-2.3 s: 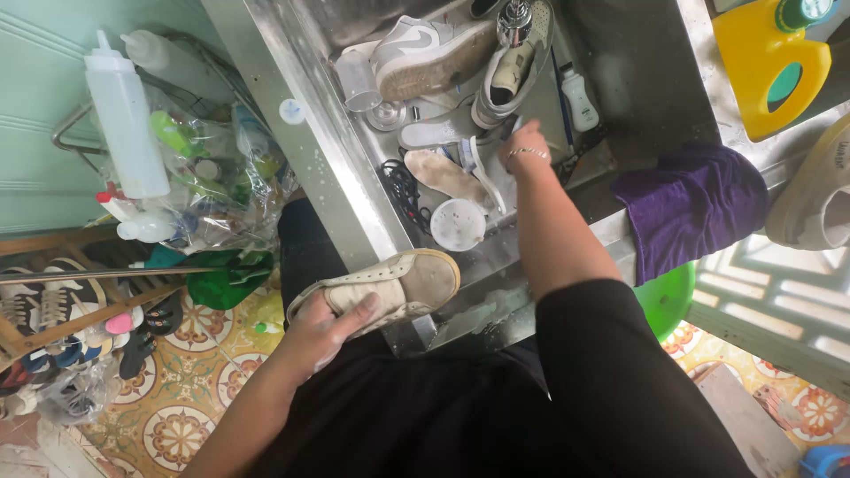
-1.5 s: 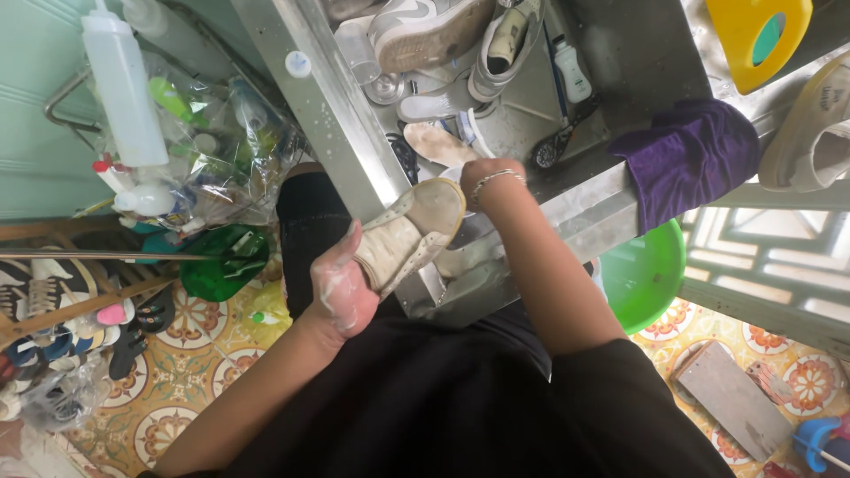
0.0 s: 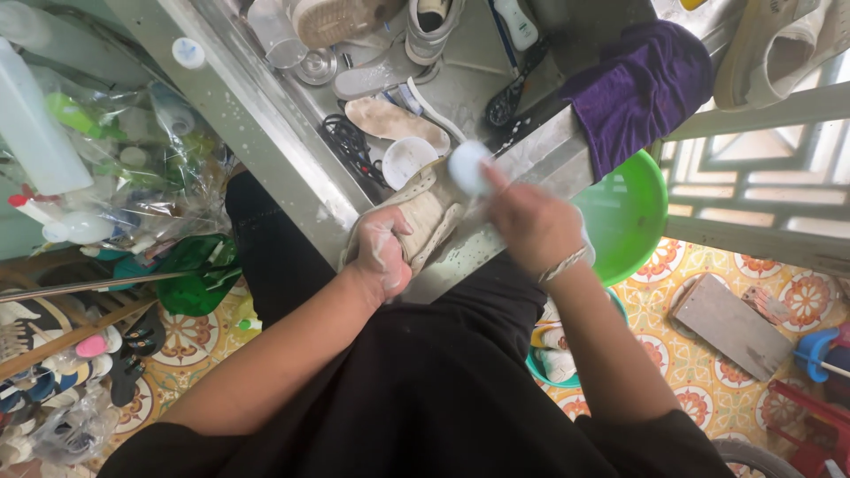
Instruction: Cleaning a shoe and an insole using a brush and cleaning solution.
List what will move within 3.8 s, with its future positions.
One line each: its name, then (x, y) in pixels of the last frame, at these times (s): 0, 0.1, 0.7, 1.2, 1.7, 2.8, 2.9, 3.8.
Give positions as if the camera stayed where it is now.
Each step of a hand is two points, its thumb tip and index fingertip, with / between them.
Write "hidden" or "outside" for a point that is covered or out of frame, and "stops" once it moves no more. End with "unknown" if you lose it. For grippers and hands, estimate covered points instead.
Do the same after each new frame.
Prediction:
pale blue scrub brush: (478, 175) (444, 212) (453, 213) (505, 180) (457, 220) (462, 217) (459, 220) (473, 198)
right hand: (490, 208)/(484, 166) (454, 246)/(445, 204) (467, 242)/(457, 212) (504, 206)/(510, 172) (467, 249)/(462, 213) (468, 248)/(467, 211) (469, 250)/(466, 214) (475, 230)/(480, 189)

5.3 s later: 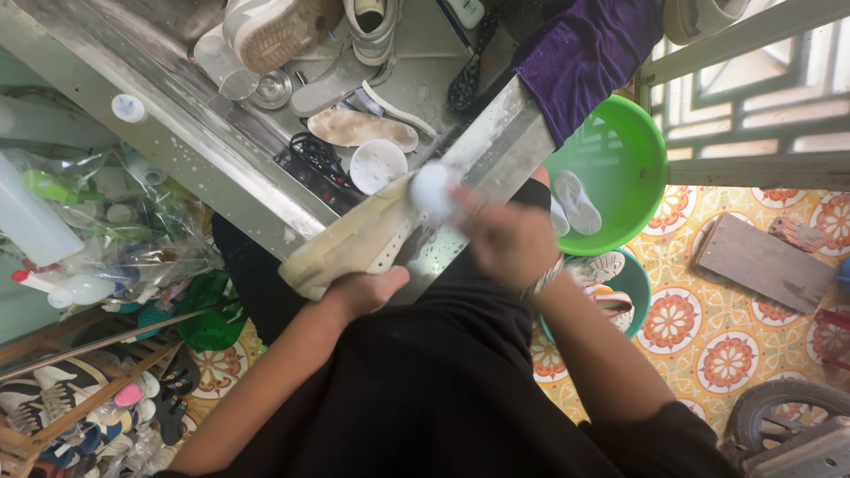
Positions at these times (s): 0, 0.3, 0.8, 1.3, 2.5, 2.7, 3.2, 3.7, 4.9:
cream canvas sneaker: (359, 236) (370, 235) (375, 227) (380, 231) (383, 224) (381, 220) (382, 209) stops
pale blue scrub brush: (441, 197) (436, 209) (414, 232) (467, 164) (432, 210) (404, 257) (458, 180) (386, 253) (377, 250)
left hand: (405, 273)/(399, 222) (418, 272)/(412, 216) (429, 270)/(426, 230) (432, 270)/(429, 258) (443, 265)/(431, 226) (444, 269)/(443, 246) (407, 266)/(419, 262) (282, 222)/(398, 202) (268, 218)/(405, 195)
right hand: (459, 226)/(450, 186) (452, 233)/(444, 198) (436, 261)/(415, 229) (475, 189)/(471, 153) (453, 228)/(439, 195) (429, 282)/(402, 252) (466, 205)/(461, 164) (418, 273)/(390, 242) (407, 272)/(375, 241)

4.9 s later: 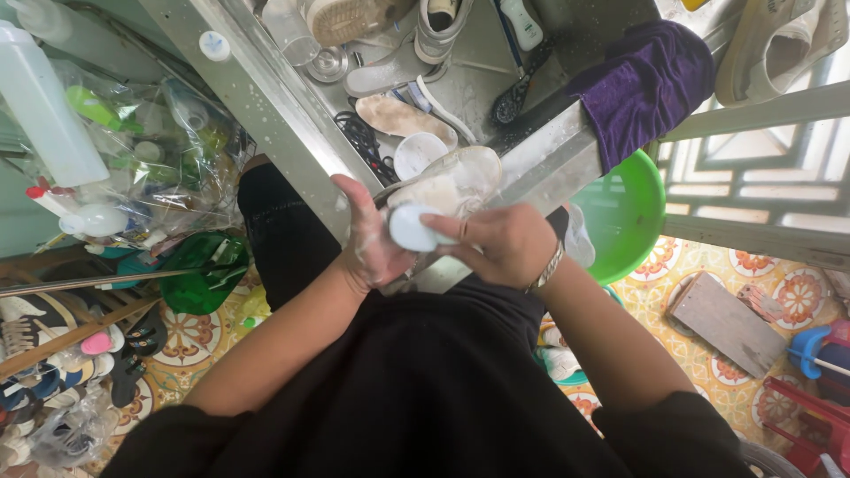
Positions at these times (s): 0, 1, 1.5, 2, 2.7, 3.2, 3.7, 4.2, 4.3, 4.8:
cream canvas sneaker: (438, 195) (432, 209) (430, 205) (441, 215) (440, 214) (449, 206) (441, 209) (371, 186) (350, 190) (348, 194)
pale blue scrub brush: (424, 230) (459, 206) (460, 210) (490, 195) (473, 211) (433, 256) (502, 184) (501, 111) (459, 125) (471, 130)
left hand: (332, 178)/(457, 185) (339, 180)/(463, 181) (423, 249)/(459, 202) (419, 176)/(471, 181) (420, 172)/(474, 181) (416, 172)/(476, 184) (412, 174)/(466, 178) (336, 188)/(377, 167) (357, 215)/(367, 195) (355, 256)/(358, 242)
right hand: (446, 256)/(426, 221) (476, 232)/(465, 192) (477, 238)/(465, 202) (507, 212)/(495, 181) (492, 228)/(476, 200) (457, 270)/(432, 247) (512, 208)/(505, 168) (507, 138)/(514, 92) (470, 149)/(461, 115) (430, 164)/(429, 158)

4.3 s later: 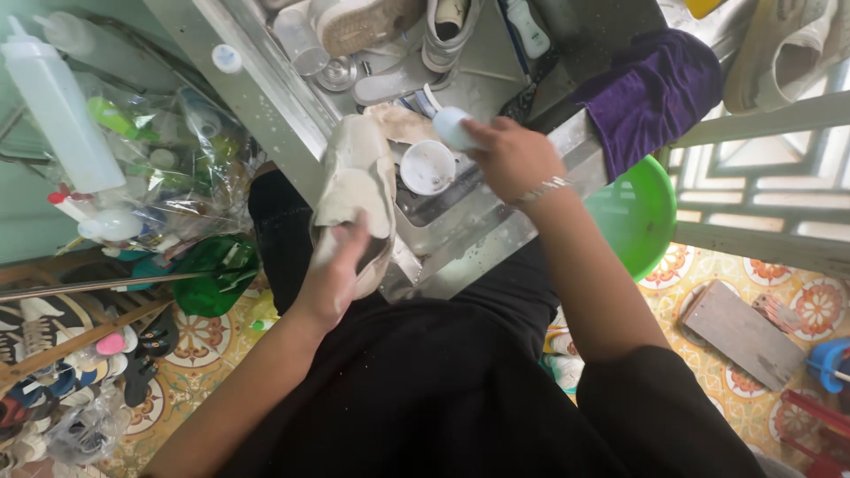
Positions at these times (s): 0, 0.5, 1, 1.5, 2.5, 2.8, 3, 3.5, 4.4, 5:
cream canvas sneaker: (355, 197) (353, 201) (379, 209) (418, 221) (424, 225) (426, 226) (427, 226) (430, 216) stops
pale blue scrub brush: (462, 133) (474, 138) (488, 144) (477, 203) (495, 189) (497, 191) (472, 229) (449, 242) (450, 248) (447, 264)
left hand: (361, 221)/(371, 201) (359, 261)/(362, 248) (384, 225)/(396, 186) (417, 230)/(423, 207) (445, 213)/(444, 185) (449, 225)/(448, 193) (445, 234)/(444, 190) (448, 222)/(441, 182) (447, 205)/(448, 183) (444, 198)/(450, 187)
right hand: (473, 156)/(464, 123) (435, 171)/(433, 165) (492, 184)/(490, 125) (483, 229)/(487, 195) (485, 225)/(491, 196) (486, 226)/(495, 198) (481, 245)/(482, 212) (466, 256)/(469, 225) (472, 259)/(472, 228) (477, 267)/(468, 241)

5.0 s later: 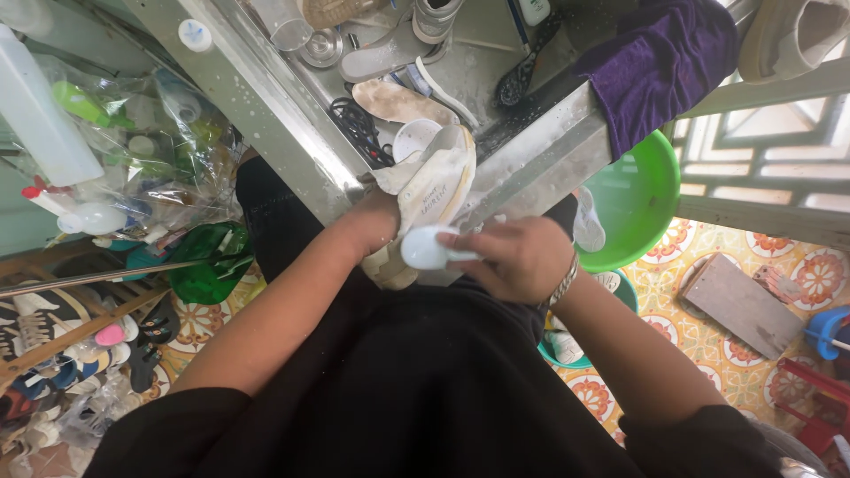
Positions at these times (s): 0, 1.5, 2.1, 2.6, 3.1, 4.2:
cream canvas sneaker: (425, 199) (423, 207) (425, 209) (423, 200) (414, 202) (404, 99)
pale blue scrub brush: (437, 248) (476, 209) (490, 181) (443, 229) (452, 201) (534, 159)
left hand: (432, 178)/(440, 167) (442, 204)/(449, 173) (426, 207)/(430, 192) (444, 213)/(440, 165) (443, 206)/(440, 166) (435, 174)/(423, 165)
right hand: (469, 250)/(458, 223) (494, 227)/(484, 200) (486, 218)/(491, 191) (466, 244)/(461, 211) (468, 223)/(473, 192) (519, 192)/(539, 163)

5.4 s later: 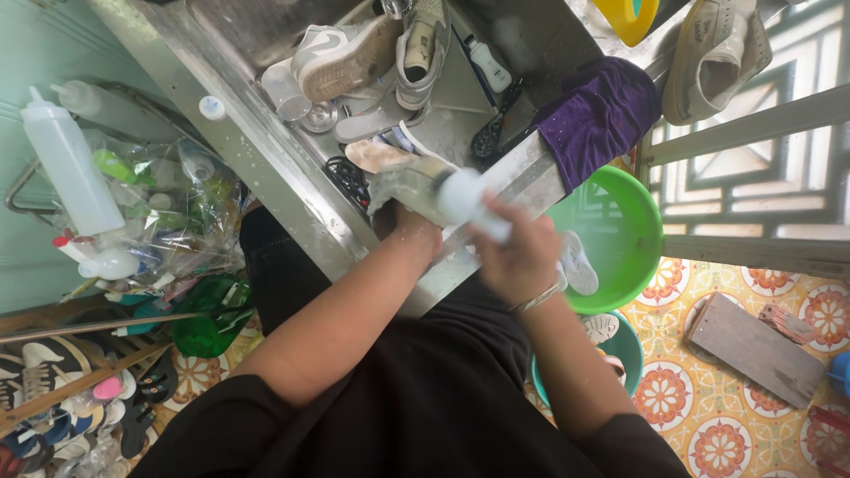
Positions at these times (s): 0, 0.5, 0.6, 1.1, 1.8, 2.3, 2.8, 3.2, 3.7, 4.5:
cream canvas sneaker: (414, 190) (397, 200) (400, 195) (388, 198) (356, 193) (320, 219) (310, 219) (314, 238) (301, 221) (372, 236)
pale blue scrub brush: (471, 204) (462, 218) (433, 223) (444, 224) (436, 189) (473, 117) (461, 105) stops
small white nozzle bottle with blue label: hidden hidden hidden hidden hidden outside outside outside (258, 28) (460, 187)
left hand: (448, 192)/(443, 181) (442, 190)/(448, 183) (438, 189)/(447, 183) (407, 202)/(421, 177) (379, 252)/(381, 198) (331, 258)/(333, 226) (331, 228)/(333, 227) (340, 196)/(341, 176) (322, 209)/(329, 184) (384, 250)/(388, 220)
right hand: (471, 227)/(487, 200) (457, 234)/(470, 202) (442, 240)/(450, 206) (454, 243)/(457, 211) (450, 213)/(455, 185) (487, 136)/(486, 120) (402, 138)/(398, 123) (335, 97)/(334, 84) (210, 11)/(229, 9) (474, 201)/(471, 146)

